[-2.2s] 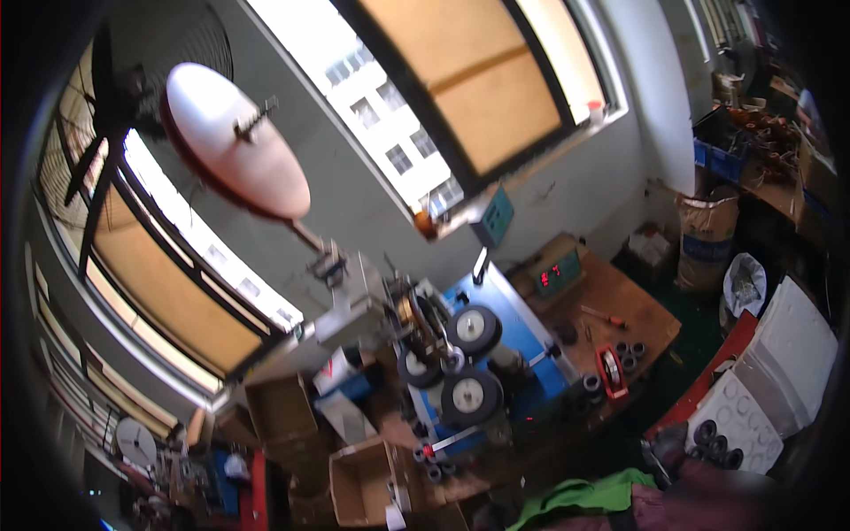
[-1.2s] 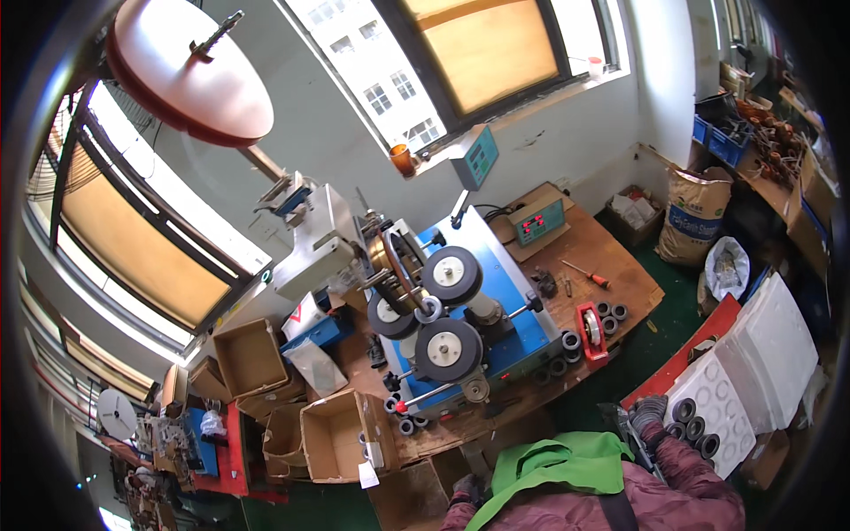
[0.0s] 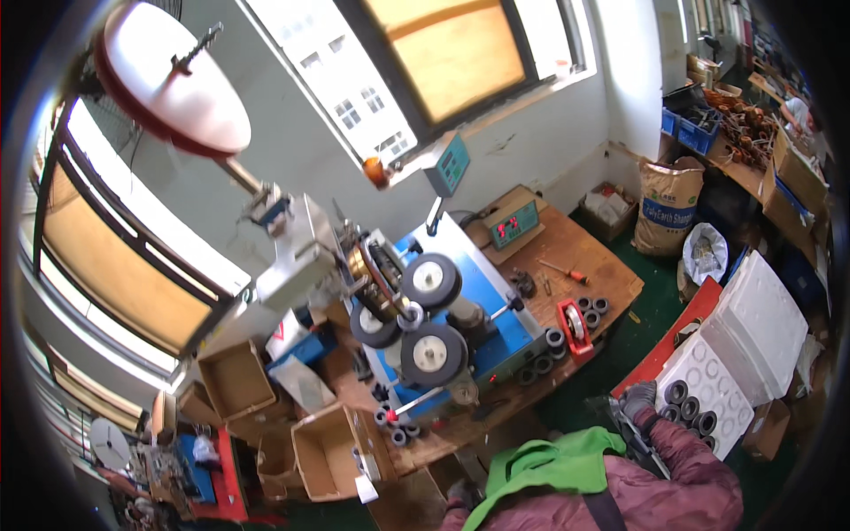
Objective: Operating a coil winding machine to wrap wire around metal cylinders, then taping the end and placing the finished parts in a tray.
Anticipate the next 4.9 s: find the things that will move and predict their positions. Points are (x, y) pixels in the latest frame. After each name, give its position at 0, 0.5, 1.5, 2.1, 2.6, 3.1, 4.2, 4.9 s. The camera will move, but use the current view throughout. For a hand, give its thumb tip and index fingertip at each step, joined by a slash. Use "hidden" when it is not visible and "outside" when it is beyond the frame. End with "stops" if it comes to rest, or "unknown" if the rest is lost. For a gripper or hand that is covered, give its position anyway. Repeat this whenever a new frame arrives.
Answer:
left hand: (470, 485)/(470, 486) (475, 476)/(473, 478) (475, 492)/(473, 490) (484, 493)/(481, 493) (469, 469)/(475, 469) (471, 450)/(470, 450) (443, 413)/(460, 407) (438, 418)/(454, 412)

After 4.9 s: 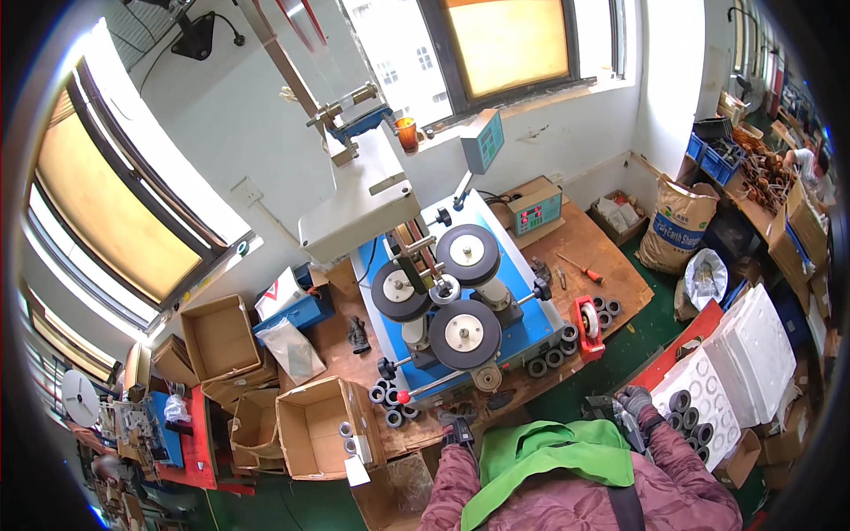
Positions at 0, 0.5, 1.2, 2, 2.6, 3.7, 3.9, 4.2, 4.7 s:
left hand: (433, 400)/(450, 396) (415, 413)/(430, 409) (455, 295)/(449, 273) (394, 215)/(386, 222) stops
right hand: (619, 398)/(622, 397) (596, 373)/(599, 371) (420, 182)/(425, 196) (370, 195)/(378, 200) (374, 196)/(377, 203) (377, 199)/(378, 199) (383, 197)/(384, 190) (387, 182)/(384, 185) (380, 187)/(376, 195)

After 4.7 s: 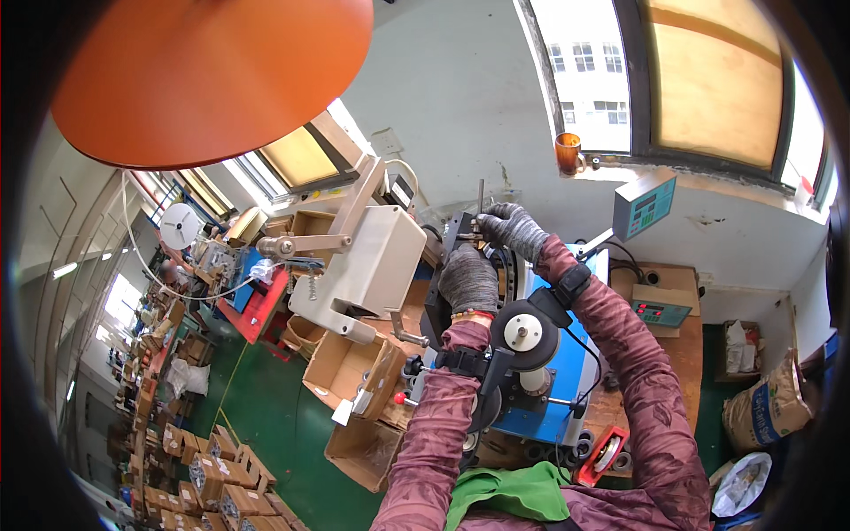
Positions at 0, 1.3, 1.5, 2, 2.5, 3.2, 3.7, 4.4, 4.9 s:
metal lever with red knob: (409, 401) (409, 401) (409, 401) (409, 401) (409, 401) (409, 401) (421, 407) (428, 458) (425, 466)
black roller wheel on swing arm: (481, 406) (481, 406) (481, 406) (481, 406) (481, 406) (481, 406) (478, 396) (436, 406) (407, 417)
left hand: (479, 253)/(472, 255) (494, 410)/(500, 392) (412, 429)/(418, 416) (448, 408)/(467, 413) (450, 409)/(466, 417) (457, 419)/(476, 425) (410, 399)/(406, 387) (422, 484)/(410, 481) (485, 339)/(493, 337)
right hand: (477, 219)/(477, 221) (543, 248)/(540, 255) (610, 286)/(606, 289) (582, 437)/(580, 440) (558, 511)/(556, 511) (532, 480)/(532, 483) (531, 410)/(536, 408) (503, 359)/(495, 365) (485, 356)/(498, 355)

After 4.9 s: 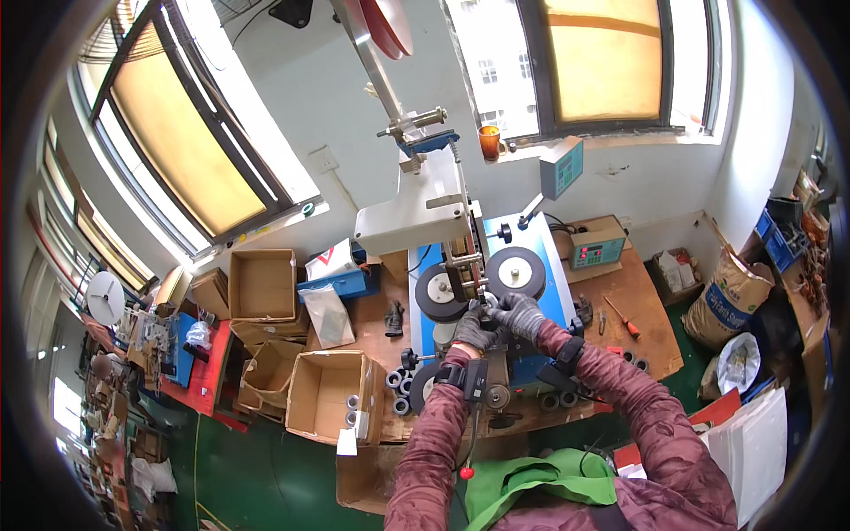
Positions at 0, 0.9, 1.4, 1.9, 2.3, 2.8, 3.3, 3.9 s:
tape-wrapped metal ring: (487, 309) (507, 339) hidden hidden hidden hidden (420, 418) (420, 418)
dark metal ring: hidden hidden hidden hidden (682, 501) (637, 410) (505, 337) (495, 305)
left hand: (481, 302)/(486, 301) (514, 341)/(506, 334) (514, 470)/(516, 469) (477, 420)/(477, 417) (431, 418)/(430, 413) (405, 442)/(405, 442) (388, 493)/(387, 490) (441, 354)/(449, 346)
right hand: (491, 312)/(499, 311) (498, 311)/(495, 313) (571, 450)/(571, 457) (572, 492)/(568, 500) (656, 493)/(676, 494) (619, 420)/(643, 403) (511, 350)/(507, 324) (506, 305)/(500, 285)

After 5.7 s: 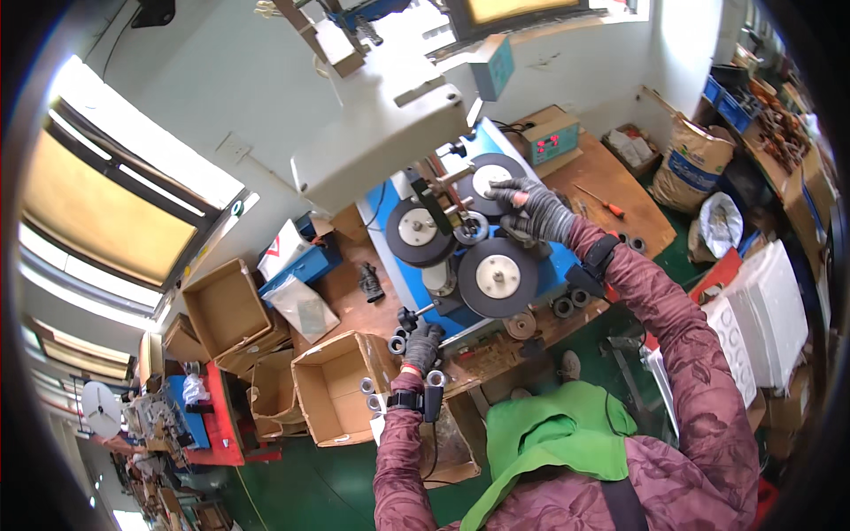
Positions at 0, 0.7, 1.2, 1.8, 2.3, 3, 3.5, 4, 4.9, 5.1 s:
metal lever with red knob: (458, 337) (464, 319) (453, 332) (466, 332) stops
left hand: (445, 328)/(445, 329) (435, 319)/(433, 318) (423, 331)/(411, 320) (453, 329)/(451, 315) (501, 288)/(495, 281) (474, 254)/(471, 251) (463, 245)/(456, 241) (588, 314)/(581, 295) (519, 358)/(534, 360) (535, 366)/(536, 365)
right hand: (517, 222)/(500, 198) (603, 240)/(599, 227) (426, 80)/(412, 62) (498, 266)/(495, 260) (533, 317)/(528, 312) (535, 312)/(531, 308) (463, 209)/(458, 211) (467, 208)/(464, 200) (465, 210)/(461, 204) (458, 219)/(454, 213)

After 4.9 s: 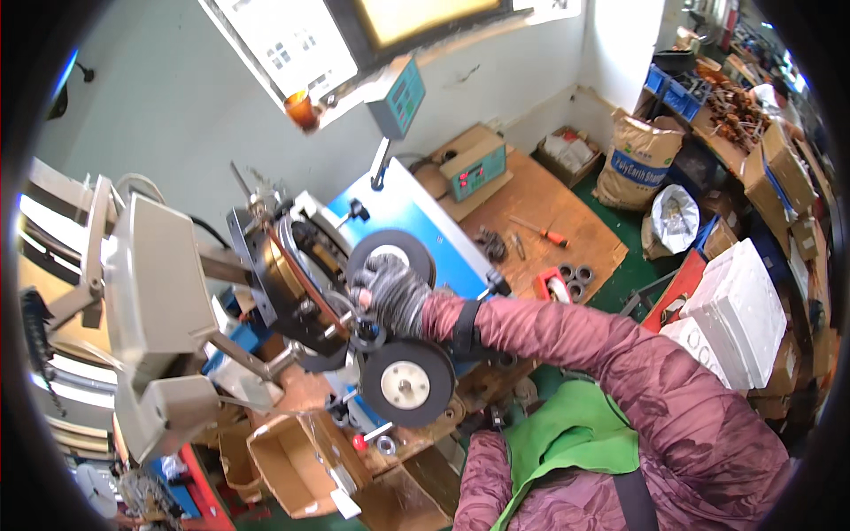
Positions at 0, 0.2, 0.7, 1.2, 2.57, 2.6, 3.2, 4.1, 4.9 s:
left hand: (474, 402)/(490, 401) (492, 406)/(494, 403) (437, 465)/(445, 467) (427, 470)/(431, 469) (445, 459)/(449, 459) (441, 460)/(446, 460) (434, 461)/(435, 460) (416, 486)/(416, 481) (406, 450)/(400, 439)
right hand: (362, 305)/(358, 297) (358, 314)/(353, 305) (369, 304)/(365, 296) (369, 302)/(362, 289) (380, 300)/(373, 285) (377, 301)/(370, 286) (372, 299)/(366, 287) (434, 358)/(431, 356) (526, 449)/(522, 444)

